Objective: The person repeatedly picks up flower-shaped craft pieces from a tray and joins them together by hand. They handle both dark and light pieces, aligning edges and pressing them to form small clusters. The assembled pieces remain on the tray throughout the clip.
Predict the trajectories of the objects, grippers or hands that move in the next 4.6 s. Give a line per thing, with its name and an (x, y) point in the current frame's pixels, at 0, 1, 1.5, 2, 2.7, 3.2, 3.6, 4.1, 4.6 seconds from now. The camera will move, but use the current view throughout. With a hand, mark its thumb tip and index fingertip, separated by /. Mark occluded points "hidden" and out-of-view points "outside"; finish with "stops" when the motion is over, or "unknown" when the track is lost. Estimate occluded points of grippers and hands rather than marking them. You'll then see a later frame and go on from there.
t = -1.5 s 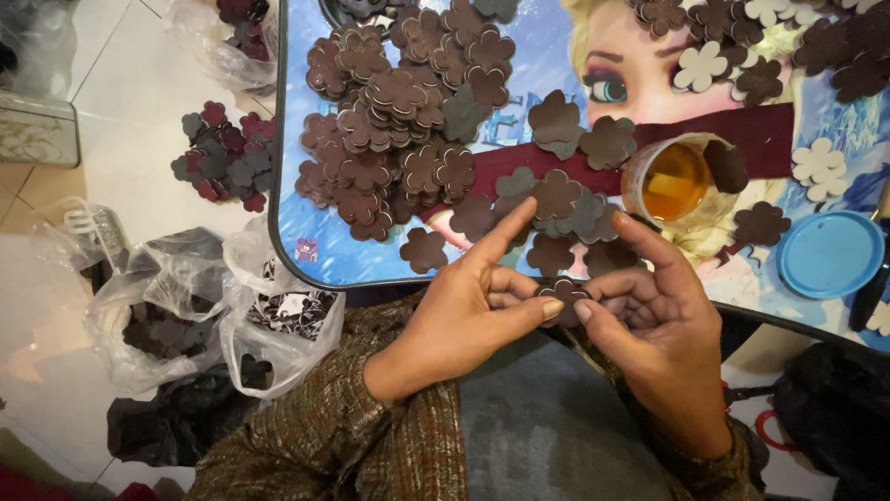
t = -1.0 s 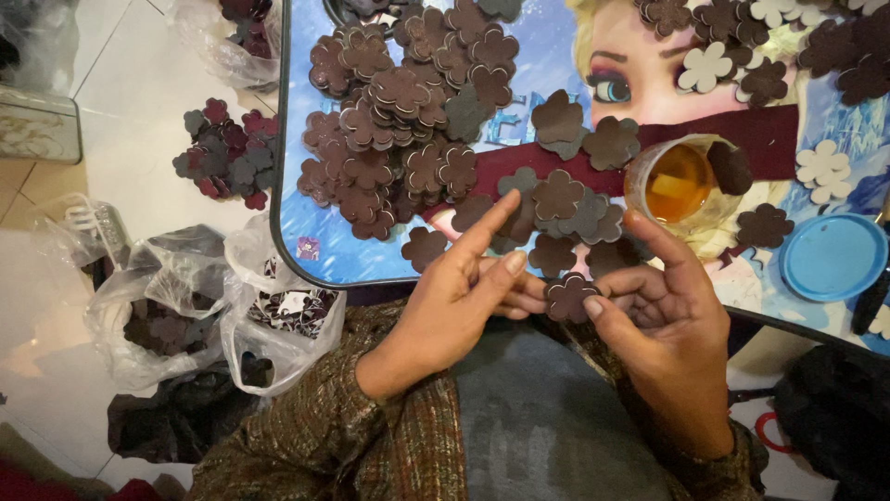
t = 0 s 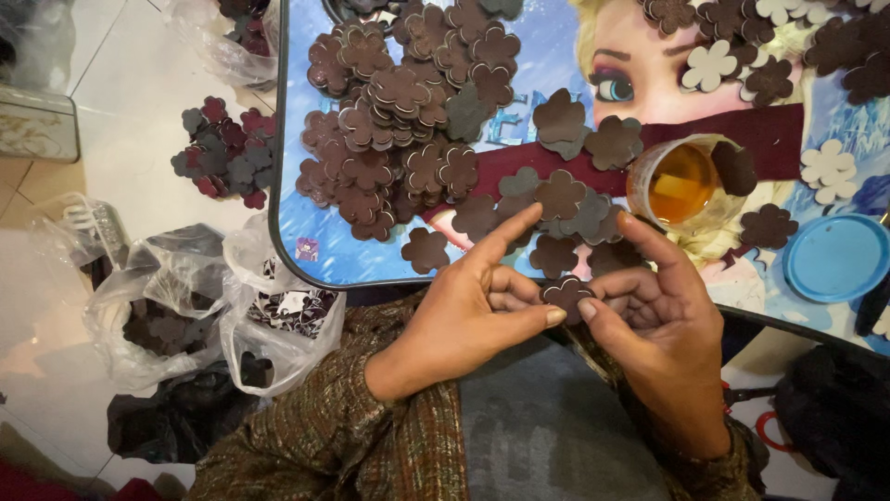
layered brown flower piece: (566, 299) (564, 297) (533, 203) (488, 66) (488, 77) stops
small brown flower cutout with white back: (711, 67) (711, 67) (711, 67) (711, 67) (711, 65) (711, 205) (566, 240) (560, 239) (569, 243)
left hand: (555, 320)/(533, 206) (555, 305)/(536, 201) (537, 232)/(535, 144) (493, 133)/(493, 72) (505, 184)/(511, 138) (593, 273)/(596, 201) (556, 248)/(561, 227) (553, 240)/(560, 219) (552, 241)/(564, 188)
right hand: (588, 306)/(628, 220) (583, 312)/(625, 223) (589, 314)/(653, 211) (662, 282)/(717, 214) (705, 83)/outside (747, 217)/(848, 108) (649, 245)/(717, 194) (621, 228)/(669, 186) (632, 265)/(675, 232)

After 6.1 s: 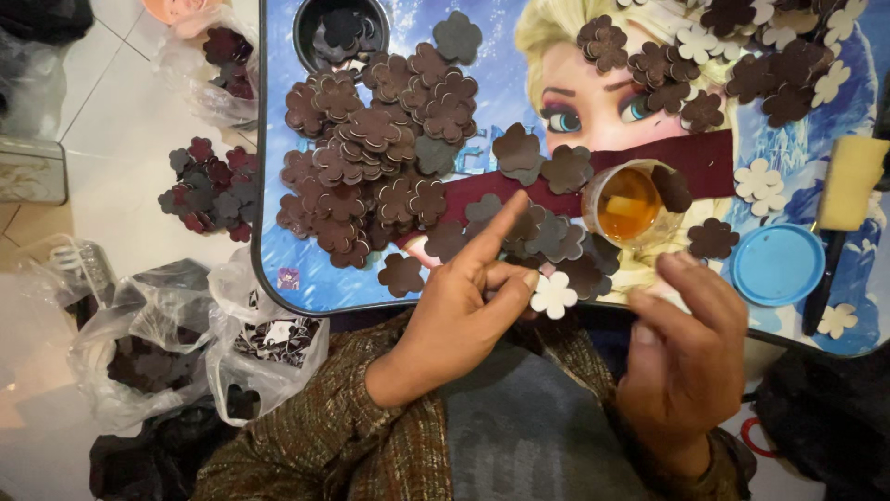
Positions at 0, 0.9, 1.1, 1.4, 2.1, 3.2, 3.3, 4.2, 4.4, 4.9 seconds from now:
small brown flower cutout with white back: (553, 294) (543, 330) (527, 325) (528, 320) (494, 329) (565, 326) (567, 323) (544, 339) stops
larger brown flower cutout: hidden (444, 252) (444, 252) (444, 252) (444, 252) (509, 285) (517, 291) (532, 337) stops
larger brown flower cutout: (446, 241) (446, 241) (446, 241) (445, 246) (443, 257) hidden hidden (482, 264) stops
left hand: (532, 282)/(518, 198) (476, 333)/(464, 322) (416, 295)/(408, 285) (457, 269)/(449, 240) (428, 304)/(443, 269) (497, 282)/(512, 260) (502, 285)/(520, 267) (523, 325)/(550, 306) (521, 319)/(550, 306) (515, 306)/(549, 307)
right hand: (640, 322)/(642, 294) (564, 345)/(597, 280) (551, 334)/(574, 274) (552, 328)/(576, 269) (516, 332)/(509, 282) (592, 323)/(636, 244) (595, 320)/(637, 244) (569, 334)/(599, 245) stops

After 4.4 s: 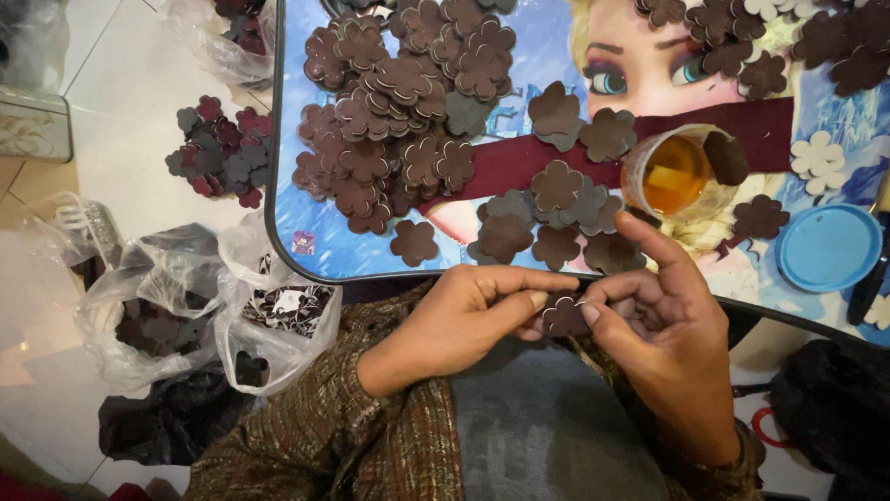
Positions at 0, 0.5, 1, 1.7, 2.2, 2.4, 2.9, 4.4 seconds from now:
small brown flower cutout with white back: (565, 317) (565, 313) (559, 311) (557, 306) (559, 306) (560, 303) (569, 291) (475, 56)
larger brown flower cutout: (560, 315) (562, 313) (556, 310) (556, 307) (559, 307) (559, 304) (569, 292) (475, 58)
left hand: (542, 296)/(572, 285) (536, 283)/(571, 285) (535, 281)/(566, 284) (541, 309)/(558, 273) (542, 308)/(558, 264) (543, 310)/(560, 264) (556, 304)/(562, 240) (469, 90)/outside
right hand: (593, 311)/(629, 221) (594, 307)/(628, 217) (588, 302)/(629, 217) (614, 298)/(661, 217) (591, 305)/(625, 223) (574, 316)/(617, 225) (589, 300)/(637, 214) (654, 275)/(746, 217)

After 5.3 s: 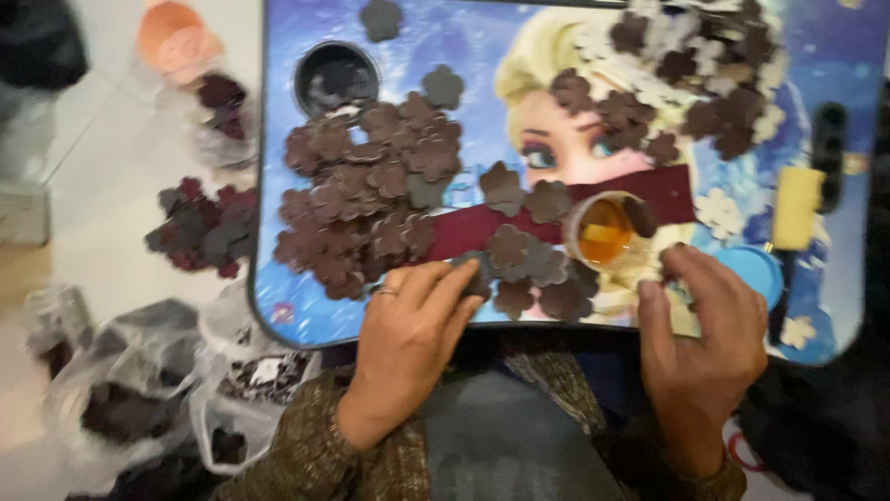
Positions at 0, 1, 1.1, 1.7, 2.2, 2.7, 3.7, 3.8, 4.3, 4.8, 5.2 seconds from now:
small brown flower cutout with white back: (672, 264) (674, 277) (681, 275) (584, 325) (555, 329) (542, 324) (545, 306) (546, 309) (549, 317) (550, 324) (557, 351)
left hand: (474, 302)/(469, 263) (509, 321)/(509, 279) (534, 334)/(539, 295) (562, 327)/(578, 298) (538, 322)/(553, 305) (528, 318)/(542, 301) (522, 312)/(532, 268) (524, 314)/(534, 270) (523, 323)/(537, 273) (527, 327)/(538, 273) (531, 348)/(547, 291)
right hand: (651, 286)/(678, 260) (685, 278)/(754, 220) (694, 289)/(764, 235) (585, 354)/(670, 315) (641, 305)/(686, 276) (571, 273)/(599, 236) (583, 347)/(596, 323) (602, 370)/(598, 341) (578, 351)/(555, 320) (577, 357)/(558, 328) (575, 354)/(603, 321)

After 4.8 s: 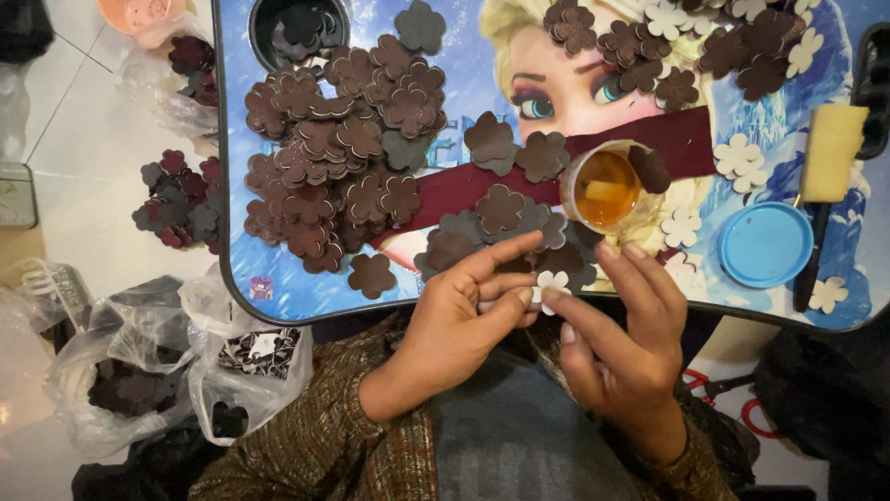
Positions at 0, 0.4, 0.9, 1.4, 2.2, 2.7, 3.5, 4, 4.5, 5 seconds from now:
small brown flower cutout with white back: (551, 291) (558, 319) (549, 310) (527, 318) (490, 278) (505, 292) (515, 332) (522, 325) (528, 305) (518, 332)
larger brown flower cutout: (451, 250) (451, 250) (457, 254) (460, 253) (464, 249) (467, 246) (474, 260) (478, 268) (510, 296) (513, 322)
left hand: (527, 295)/(538, 237) (531, 317)/(548, 256) (446, 252)/(443, 231) (455, 266)/(444, 236) (438, 263)/(437, 249) (446, 253)/(436, 238) (451, 266)/(454, 255) (467, 271)/(475, 244) (481, 275)/(525, 271) (494, 287)/(529, 303)
right hand: (579, 325)/(559, 295) (579, 322)/(607, 286) (571, 321)/(605, 274) (548, 323)/(560, 273) (510, 270)/(506, 212) (524, 289)/(550, 221) (539, 324)/(561, 256) (545, 319)/(575, 244) (556, 303)/(596, 220) (541, 326)/(560, 229)

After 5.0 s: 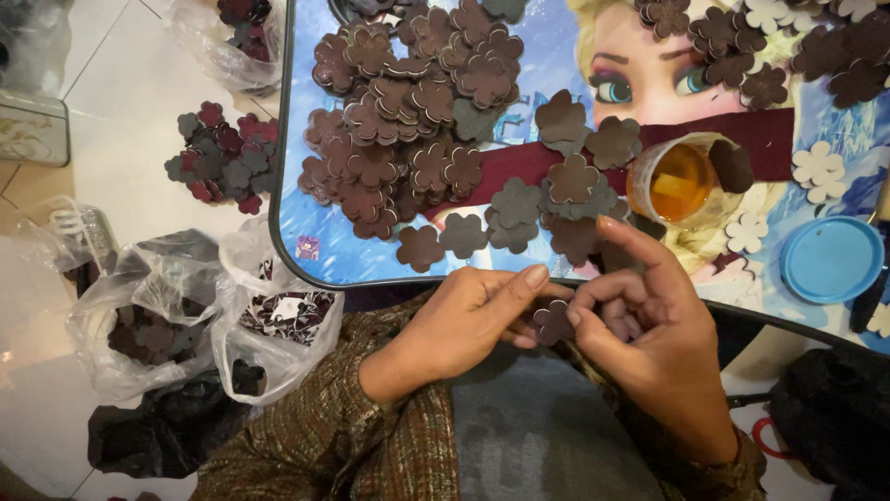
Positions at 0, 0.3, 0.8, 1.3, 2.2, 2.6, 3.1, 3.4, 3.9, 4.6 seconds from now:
small brown flower cutout with white back: (553, 323) (553, 323) (554, 312) (554, 309) (579, 287) (578, 290) (577, 286) (577, 286) (575, 305) hidden
larger brown flower cutout: (551, 312) (550, 314) (553, 312) (554, 308) (579, 288) (578, 291) (577, 288) (577, 288) (575, 307) hidden
left hand: (537, 274)/(564, 295) (533, 272)/(561, 296) (547, 316)/(569, 287) (549, 324)/(562, 254) (561, 319)/(553, 225) (549, 297)/(542, 225) (550, 298)/(544, 224) (550, 298)/(545, 224) (561, 304)/(565, 245) (533, 169)/(529, 105)
right hand: (578, 320)/(609, 223) (576, 321)/(604, 228) (591, 307)/(640, 222) (577, 314)/(618, 228) (609, 289)/(662, 216) (638, 287)/(667, 216) (595, 300)/(639, 223) (593, 298)/(640, 222) (565, 326)/(625, 229) (601, 323)/(712, 220)

